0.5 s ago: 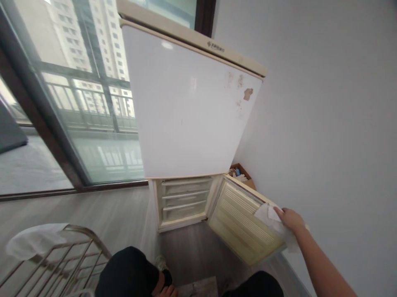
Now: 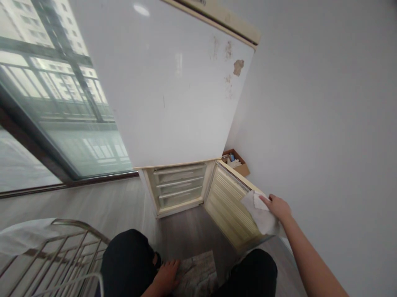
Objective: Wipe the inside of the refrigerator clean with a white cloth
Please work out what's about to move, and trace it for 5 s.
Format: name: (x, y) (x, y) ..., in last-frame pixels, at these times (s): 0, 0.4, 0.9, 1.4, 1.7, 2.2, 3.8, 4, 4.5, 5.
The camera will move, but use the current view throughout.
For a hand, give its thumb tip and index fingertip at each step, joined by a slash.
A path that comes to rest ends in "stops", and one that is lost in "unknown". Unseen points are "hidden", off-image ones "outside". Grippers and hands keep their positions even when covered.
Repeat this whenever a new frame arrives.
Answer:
white cloth: (261, 214) (254, 220) (254, 221) (238, 229) (230, 232) (219, 238) (195, 296) outside outside outside
small white refrigerator door: (237, 206) (233, 208) (231, 206) (223, 210) (219, 209) (215, 208) (183, 207) (179, 203) (178, 191) (179, 189)
marble-patterned stool: (195, 276) (197, 276) outside outside outside outside outside stops
left hand: (176, 283)/(179, 263) (185, 269)/(180, 267) (188, 289)/(179, 285) outside/(178, 287) outside/(178, 287) outside/(177, 288) (152, 230)/(146, 222) (146, 212)/(147, 210) (148, 181)/(146, 181) (150, 185)/(150, 185)
right hand: (260, 196)/(268, 203) (255, 201)/(264, 209) (255, 202)/(263, 210) (242, 211)/(250, 218) (235, 213)/(244, 220) (225, 218)/(236, 222) (193, 272)/(191, 269) (209, 269)/(208, 272) (244, 277)/(235, 283) (242, 278)/(233, 283)

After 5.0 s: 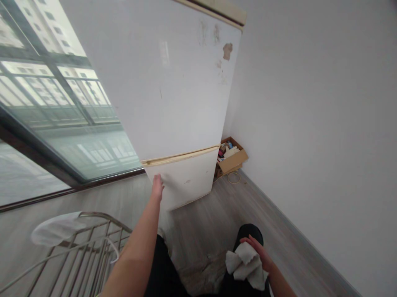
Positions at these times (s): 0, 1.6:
white cloth: (246, 265) (206, 269)
left hand: (158, 175)/(157, 176) (195, 290)/(194, 281)
right hand: (248, 237)/(241, 243) (207, 256)/(207, 254)

